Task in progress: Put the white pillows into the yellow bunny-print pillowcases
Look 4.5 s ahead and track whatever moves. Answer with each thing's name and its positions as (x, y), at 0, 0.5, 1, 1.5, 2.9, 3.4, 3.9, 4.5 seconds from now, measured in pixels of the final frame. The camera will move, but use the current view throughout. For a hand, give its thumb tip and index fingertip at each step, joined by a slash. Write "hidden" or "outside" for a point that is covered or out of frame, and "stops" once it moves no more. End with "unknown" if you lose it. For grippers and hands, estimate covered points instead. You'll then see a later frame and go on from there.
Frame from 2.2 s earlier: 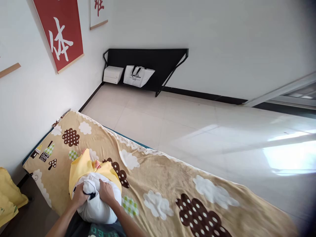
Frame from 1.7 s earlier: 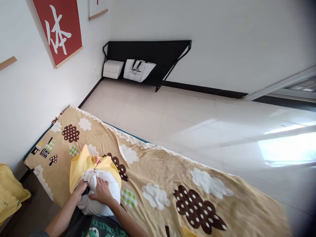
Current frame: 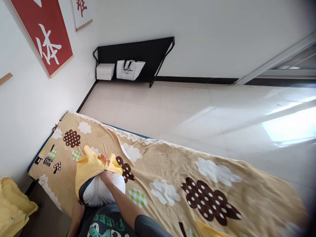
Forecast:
white pillow: (102, 190) (101, 181) (99, 184) (97, 188) (87, 185) (89, 183) (99, 186) (105, 177)
yellow bunny-print pillowcase: (94, 166) (96, 158) (95, 160) (95, 161) (92, 164) (92, 162) (97, 162) (100, 158)
left hand: (82, 202)/(85, 204) (81, 175)/(78, 170) (77, 174)/(79, 172) (85, 170)/(89, 163) (87, 169)/(89, 164) (70, 173)/(70, 170) (77, 184)/(80, 185) (82, 180)/(85, 181)
right hand: (99, 166)/(99, 163) (100, 164)/(100, 160) (100, 173)/(101, 166) (96, 175)/(95, 173) (92, 188)/(93, 180) (104, 181)/(102, 182) (113, 170)/(111, 165) (89, 188)/(83, 180)

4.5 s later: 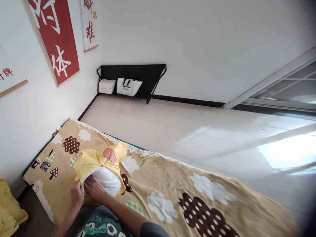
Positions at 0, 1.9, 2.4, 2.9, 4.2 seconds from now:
white pillow: (104, 181) hidden (96, 195) (93, 195) (90, 184)
yellow bunny-print pillowcase: (99, 163) (85, 169) (83, 180) (92, 175) (94, 164)
left hand: (80, 183)/(83, 185) (77, 216)/(76, 219) unknown

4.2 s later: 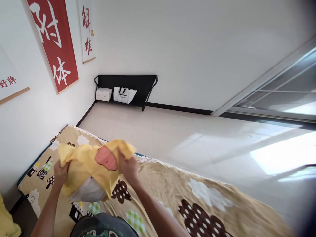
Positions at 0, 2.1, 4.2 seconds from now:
white pillow: (90, 188) (121, 191) (104, 174)
yellow bunny-print pillowcase: (94, 168) (106, 168) (89, 179)
left hand: (68, 158)/(65, 158) (63, 154)/(65, 154) (55, 161)/(58, 160)

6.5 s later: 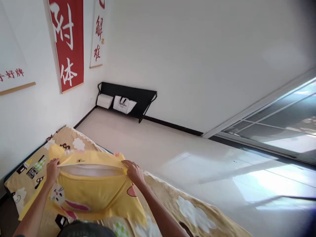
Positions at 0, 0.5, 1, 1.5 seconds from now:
white pillow: (91, 174) (89, 174) (89, 176) (88, 186)
yellow bunny-print pillowcase: (91, 188) (92, 188) (94, 193) (91, 200)
left hand: (55, 168)/(59, 166) (50, 172)/(54, 170) (52, 176)/(58, 172) (51, 183)/(55, 182)
right hand: (129, 171)/(119, 163) (126, 172)/(116, 162) (127, 178)/(116, 165) (122, 181)/(114, 179)

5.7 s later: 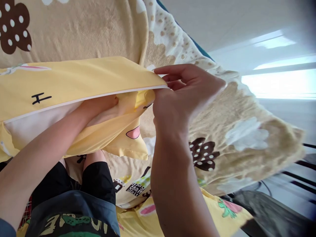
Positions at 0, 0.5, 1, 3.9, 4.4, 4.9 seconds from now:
white pillow: hidden (47, 121) (45, 132) hidden (41, 98) (46, 125)
yellow bunny-print pillowcase: (79, 99) (75, 99) (66, 107) hidden (67, 91) (72, 108)
right hand: (151, 81)/(150, 74) (156, 73)/(150, 70) (153, 84)/(147, 81) unknown

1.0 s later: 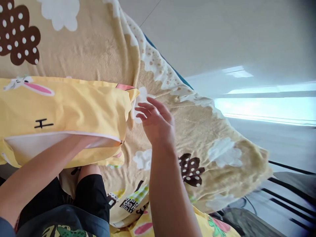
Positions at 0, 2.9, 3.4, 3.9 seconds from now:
white pillow: (44, 141) hidden (43, 107) (47, 135)
yellow bunny-print pillowcase: (67, 117) hidden (68, 102) (73, 120)

